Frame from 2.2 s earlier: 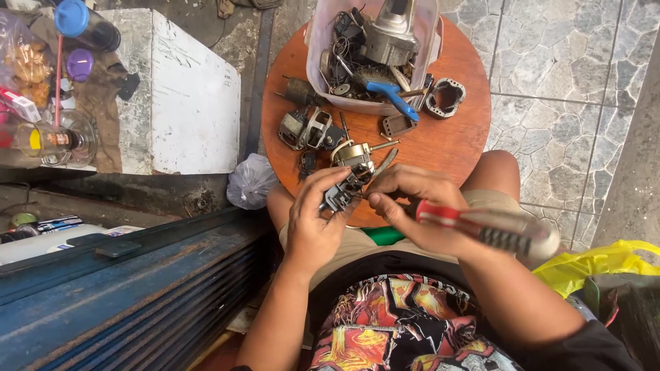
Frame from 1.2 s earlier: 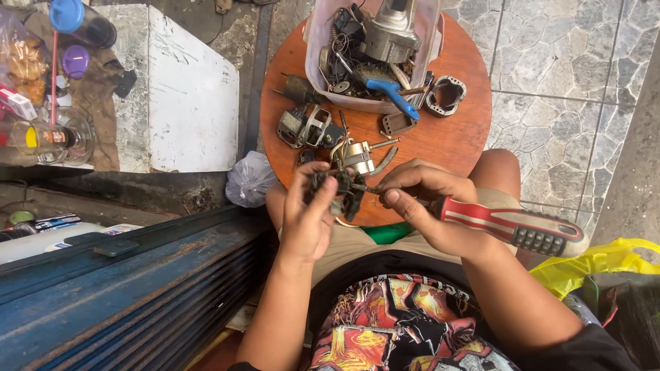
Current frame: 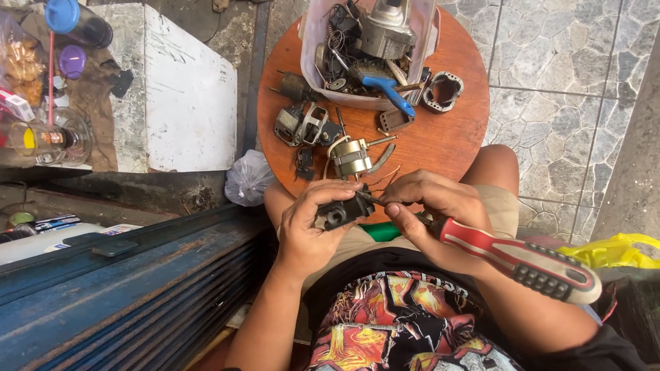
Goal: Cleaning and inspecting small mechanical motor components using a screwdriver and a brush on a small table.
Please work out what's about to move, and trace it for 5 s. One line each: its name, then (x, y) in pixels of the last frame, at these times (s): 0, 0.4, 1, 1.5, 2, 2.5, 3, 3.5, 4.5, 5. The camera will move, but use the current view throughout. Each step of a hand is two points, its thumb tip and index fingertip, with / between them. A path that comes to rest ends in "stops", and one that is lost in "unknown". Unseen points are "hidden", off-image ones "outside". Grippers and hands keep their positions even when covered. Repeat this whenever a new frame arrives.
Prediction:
red and white handled screwdriver: (474, 243) (481, 267) (485, 266) (485, 254) (484, 258) (489, 262) (473, 244) (471, 180) (476, 205) (494, 223)
black plastic switch assembly with wires: (344, 209) (344, 210) (344, 211) (340, 205) (351, 208) (347, 207) (354, 209) (356, 208) (331, 197) (332, 207)
left hand: (370, 214)/(354, 194) (363, 208)/(354, 197) (356, 206)/(352, 198) (358, 208)/(344, 183) (377, 221)/(360, 182) (364, 206)/(352, 185) (353, 205)/(364, 190) (363, 210)/(359, 190) (316, 178)/(330, 166) (317, 186)/(332, 167)
right hand: (389, 203)/(387, 210) (395, 217)/(389, 222) (394, 223)/(386, 226) (398, 210)/(389, 218) (390, 218)/(386, 225) (396, 221)/(390, 224) (379, 214)/(376, 218) (401, 190)/(404, 201) (401, 194)/(400, 185) (401, 206)/(399, 200)

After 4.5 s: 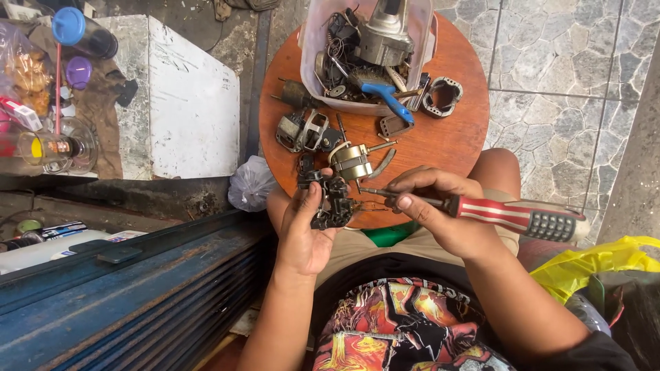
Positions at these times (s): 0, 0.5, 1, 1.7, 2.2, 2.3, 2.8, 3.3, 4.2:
red and white handled screwdriver: (474, 209) (491, 228) (469, 263) (455, 274) (448, 275) (454, 260) (453, 263) (482, 262) (476, 210)
black plastic switch assembly with wires: (330, 202) (331, 212) (338, 222) (336, 219) (339, 219) (337, 220) (337, 220) (343, 221) (323, 202)
left hand: (315, 183)/(330, 171) (316, 191)/(331, 172) (320, 203)/(348, 178) (313, 201)/(344, 175) (318, 202)/(342, 175) (315, 203)/(342, 175) (314, 201)/(347, 174) (323, 203)/(344, 168) (310, 187)/(317, 162)
right hand: (400, 199)/(398, 190) (398, 211)/(396, 205) (375, 234)/(370, 234) (371, 232)/(365, 227) (369, 226)/(362, 223) (380, 213)/(375, 208) (378, 213)/(373, 211) (381, 230)/(376, 231) (393, 194)/(389, 195)

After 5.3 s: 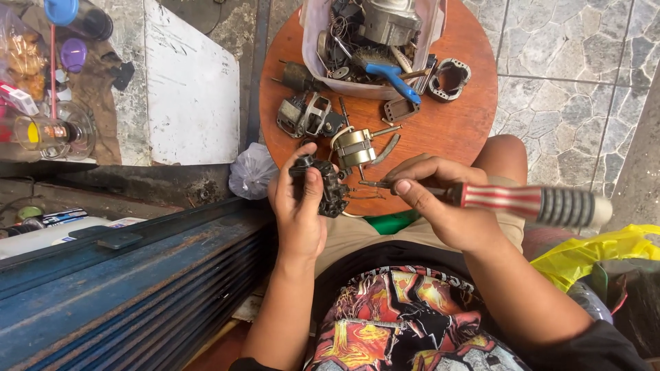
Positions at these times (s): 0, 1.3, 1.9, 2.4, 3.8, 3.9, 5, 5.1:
red and white handled screwdriver: (485, 197) (471, 223) (472, 237) (468, 239) (463, 235) (471, 225) (479, 251) (485, 244)
black plastic switch assembly with wires: (324, 187) (337, 194) (340, 193) (339, 191) (343, 188) (338, 187) (340, 199) (343, 200)
left hand: (313, 170)/(313, 145) (324, 175)/(333, 143) (336, 184)/(332, 151) (333, 179)/(330, 148) (341, 174)/(339, 149) (335, 174)/(333, 147) (320, 193)/(348, 152) (326, 195)/(352, 156)
right hand: (397, 183)/(396, 185) (371, 207)/(372, 209) (376, 206)/(374, 206) (377, 207)/(372, 211) (367, 214)/(367, 210) (374, 214)/(376, 209) (385, 226)/(376, 219) (387, 217)/(381, 212)

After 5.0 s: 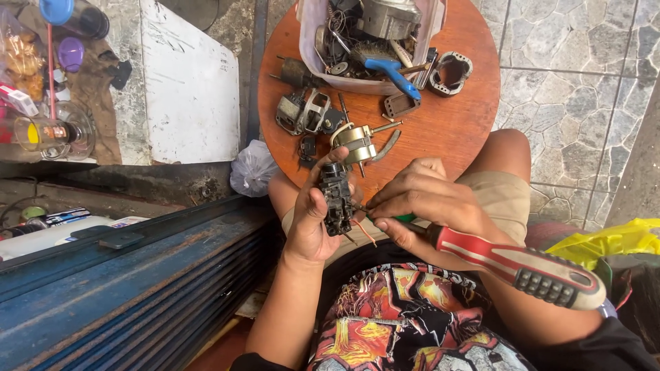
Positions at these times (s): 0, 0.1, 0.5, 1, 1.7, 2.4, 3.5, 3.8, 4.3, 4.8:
red and white handled screwdriver: (476, 250) (483, 244) (492, 235) (483, 248) (475, 239) (470, 237) (483, 242) (488, 237) (492, 228) (497, 237)
left hand: (317, 194)/(345, 151) (322, 196)/(349, 155) (316, 201)/(345, 155) (317, 199)/(346, 155) (316, 197)/(347, 160) (314, 178)/(350, 151) (326, 193)/(346, 150) (330, 201)/(346, 153) (339, 202)/(345, 151) (341, 208)/(339, 153)
right hand: (381, 226)/(373, 219) (383, 217)/(378, 212) (387, 215)/(389, 214) (382, 226)/(376, 220) (377, 211)/(374, 208) (371, 211)/(369, 210) (379, 214)/(379, 212) (384, 220)/(384, 215) (385, 213)/(385, 211) (389, 222)/(390, 217)

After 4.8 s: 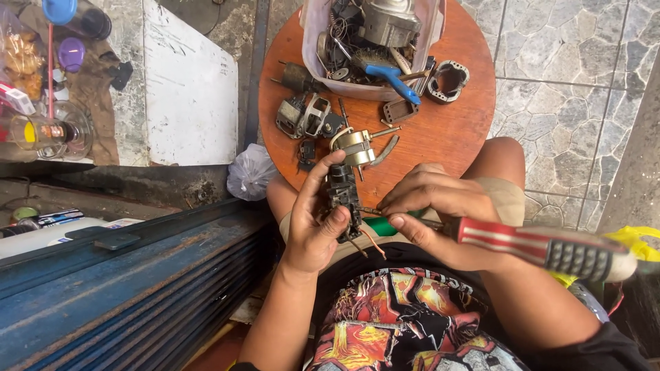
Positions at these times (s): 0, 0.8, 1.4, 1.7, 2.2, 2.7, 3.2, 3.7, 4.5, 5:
red and white handled screwdriver: (496, 238) (497, 240) (492, 236) (491, 243) (467, 252) (491, 236) (477, 263) (497, 232) (495, 236) (500, 229)
left hand: (343, 209)/(341, 156) (346, 212)/(339, 155) (351, 219)/(348, 158) (338, 200)/(332, 152) (339, 207)/(325, 156) (345, 211)/(327, 156) (357, 210)/(313, 168) (340, 203)/(314, 159) (338, 205)/(340, 151) (318, 185)/(346, 151)
right hand: (390, 222)/(391, 218) (393, 226)/(391, 219) (389, 215)/(388, 210) (397, 221)/(393, 210) (389, 204)/(390, 201) (395, 215)/(395, 208) (379, 218)/(382, 214) (401, 194)/(401, 202) (390, 209)/(390, 211) (395, 207)/(395, 209)

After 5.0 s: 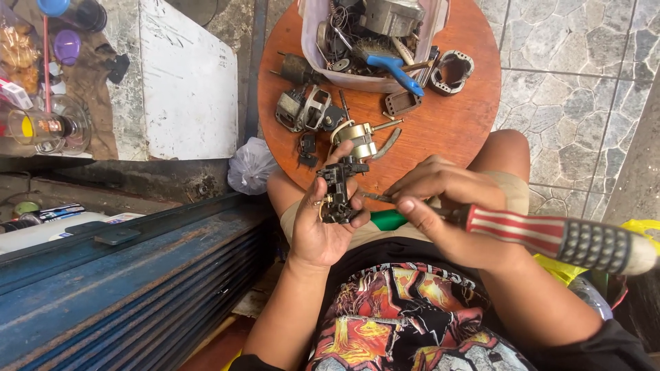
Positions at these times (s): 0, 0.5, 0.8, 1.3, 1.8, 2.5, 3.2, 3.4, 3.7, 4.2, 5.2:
red and white handled screwdriver: (508, 228) (498, 235) (495, 243) (511, 239) (489, 266) (492, 262) (491, 266) (492, 267) (496, 267) (489, 264) (495, 257)
black plastic switch assembly with wires: (339, 191) (347, 195) (352, 200) (354, 207) (357, 200) (356, 197) stops
left hand: (320, 180)/(349, 145) (329, 184)/(359, 146) (337, 191)/(369, 154) (351, 217)/(349, 173) (360, 211)/(346, 167) (364, 209)/(343, 165) (363, 210)/(341, 168) (363, 211)/(341, 169) (366, 210)/(340, 169) (363, 207)/(339, 166) (359, 207)/(338, 166)
right hand: (399, 204)/(399, 206) (394, 212)/(395, 213) (390, 221)/(390, 220) (405, 210)/(408, 214) (394, 219)/(390, 215) (393, 214)/(393, 211) (395, 218)/(393, 212) (394, 220)/(393, 215) (398, 217)/(397, 212) (394, 216)/(390, 212) (394, 217)/(391, 215)

